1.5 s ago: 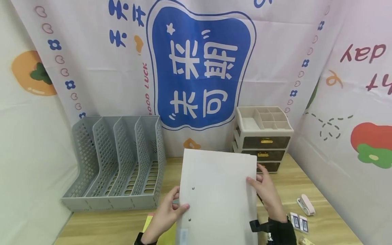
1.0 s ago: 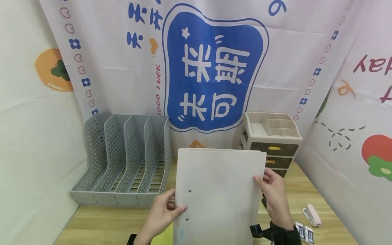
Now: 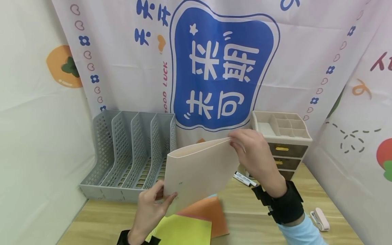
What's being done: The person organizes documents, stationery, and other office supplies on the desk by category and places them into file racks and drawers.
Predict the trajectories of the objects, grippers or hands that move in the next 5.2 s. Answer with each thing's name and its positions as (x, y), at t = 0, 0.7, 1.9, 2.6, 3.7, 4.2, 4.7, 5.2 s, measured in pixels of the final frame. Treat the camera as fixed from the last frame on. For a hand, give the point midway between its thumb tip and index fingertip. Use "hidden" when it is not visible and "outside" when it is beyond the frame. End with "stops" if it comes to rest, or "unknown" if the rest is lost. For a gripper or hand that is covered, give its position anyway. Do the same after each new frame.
white folder: (199, 174) (193, 166) (147, 157) (126, 156) (127, 150) (126, 148) (127, 145) (129, 144)
left hand: (171, 191) (168, 188) (121, 189) (103, 191) (106, 179) (110, 167) (115, 162) (119, 157)
right hand: (224, 141) (213, 128) (161, 115) (137, 114) (124, 120) (117, 123) (117, 122) (121, 121)

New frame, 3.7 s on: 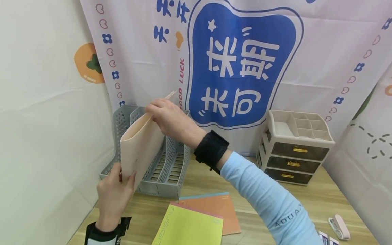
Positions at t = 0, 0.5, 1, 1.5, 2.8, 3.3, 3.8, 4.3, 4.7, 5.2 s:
left hand: (125, 170) (129, 160) (133, 155) (136, 151) (135, 150) (136, 150) (140, 156) (140, 160) (138, 160) (135, 169)
right hand: (143, 116) (137, 118) (136, 117) (140, 116) (136, 118) (138, 116) (145, 126) (150, 126) (164, 127) (189, 149)

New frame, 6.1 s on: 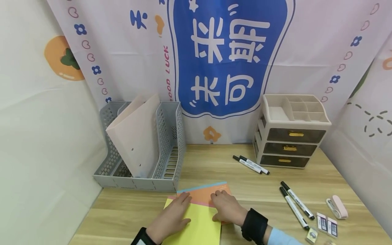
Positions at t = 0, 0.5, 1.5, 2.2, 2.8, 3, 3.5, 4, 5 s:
yellow notebook with pink spine: (193, 226) (193, 226) (192, 223) (197, 218) (195, 201) (196, 199) (196, 198) (196, 190) (174, 160)
left hand: (185, 208) (187, 214) (182, 203) (180, 206) (176, 199) (178, 199) (177, 203) (176, 205) (160, 175)
right hand: (207, 211) (208, 212) (205, 208) (211, 192) (213, 182) (213, 178) (210, 175) (204, 165) (171, 135)

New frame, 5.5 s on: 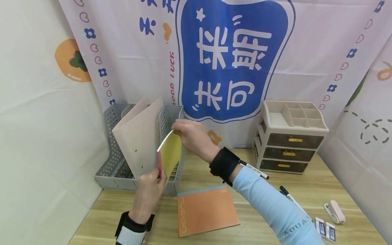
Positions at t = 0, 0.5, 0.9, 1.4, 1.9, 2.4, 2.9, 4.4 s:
yellow notebook with pink spine: (170, 154) (168, 152) (169, 149) (171, 145) (174, 146) (174, 150) (176, 152) (176, 148)
left hand: (158, 172) (158, 169) (159, 166) (162, 160) (166, 156) (167, 155) (170, 155) (159, 163)
right hand: (168, 131) (164, 128) (164, 128) (163, 128) (163, 134) (166, 138) (170, 141) (183, 151)

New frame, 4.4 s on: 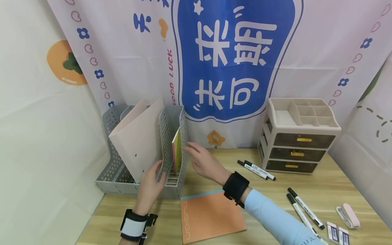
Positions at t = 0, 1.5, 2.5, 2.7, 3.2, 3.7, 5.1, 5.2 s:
orange notebook with blue spine: (212, 216) (212, 216) (213, 215) (213, 215) (214, 212) (212, 210) (209, 194) (208, 193)
left hand: (159, 167) (197, 202) (196, 198) (197, 197) (198, 192) (197, 191) (190, 192) (189, 192)
right hand: (183, 154) (222, 194) (222, 190) (223, 191) (223, 190) (219, 184) (222, 175) (221, 173)

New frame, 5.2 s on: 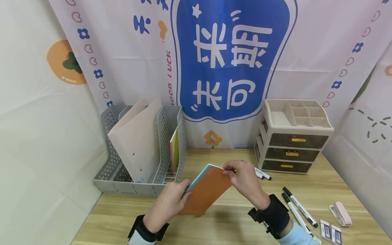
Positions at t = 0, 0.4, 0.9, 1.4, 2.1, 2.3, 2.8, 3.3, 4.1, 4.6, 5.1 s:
orange notebook with blue spine: (205, 191) (203, 183) (197, 179) (189, 177) (169, 171) (166, 169) (157, 164) (156, 157) (161, 152) (166, 149) (169, 150)
left hand: (186, 190) (183, 193) (179, 191) (172, 189) (153, 186) (149, 183) (143, 176) (143, 172) (151, 163) (158, 160) (162, 159)
right hand: (217, 171) (212, 165) (203, 159) (194, 155) (173, 148) (169, 146) (159, 141) (153, 137) (149, 139) (154, 138) (159, 140)

